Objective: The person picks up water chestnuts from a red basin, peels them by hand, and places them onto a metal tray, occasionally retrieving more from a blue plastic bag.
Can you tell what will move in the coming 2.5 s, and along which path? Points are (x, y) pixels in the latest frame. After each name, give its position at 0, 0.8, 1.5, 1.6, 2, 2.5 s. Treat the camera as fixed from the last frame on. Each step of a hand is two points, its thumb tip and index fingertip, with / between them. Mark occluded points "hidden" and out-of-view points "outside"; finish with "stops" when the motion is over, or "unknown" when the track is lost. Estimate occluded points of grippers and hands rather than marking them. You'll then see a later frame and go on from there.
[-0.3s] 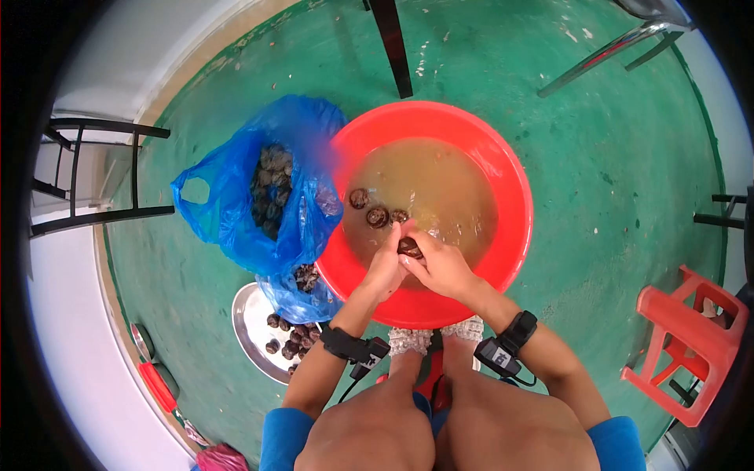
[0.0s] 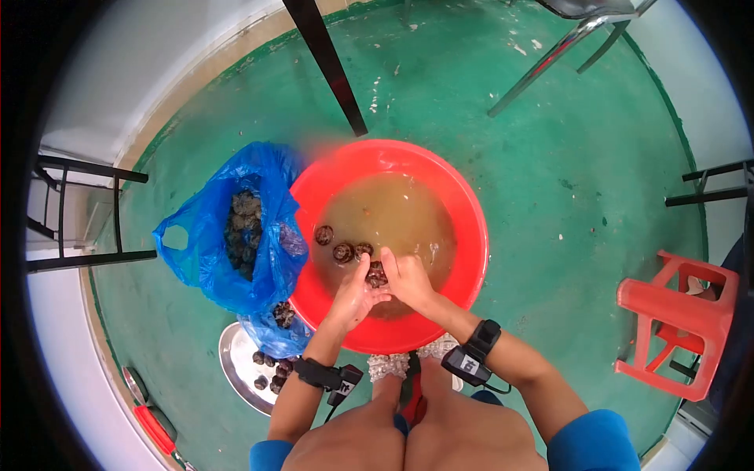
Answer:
left hand: (364, 255)/(386, 260) (359, 269)/(374, 273) (372, 259)/(392, 272) (374, 259)/(391, 276) (369, 278)/(377, 283) (369, 266)/(375, 275)
right hand: (382, 254)/(385, 269) (372, 281)/(375, 271) (382, 263)/(381, 273) (385, 259)/(381, 272) (406, 265)/(418, 266) (413, 266)/(418, 260)

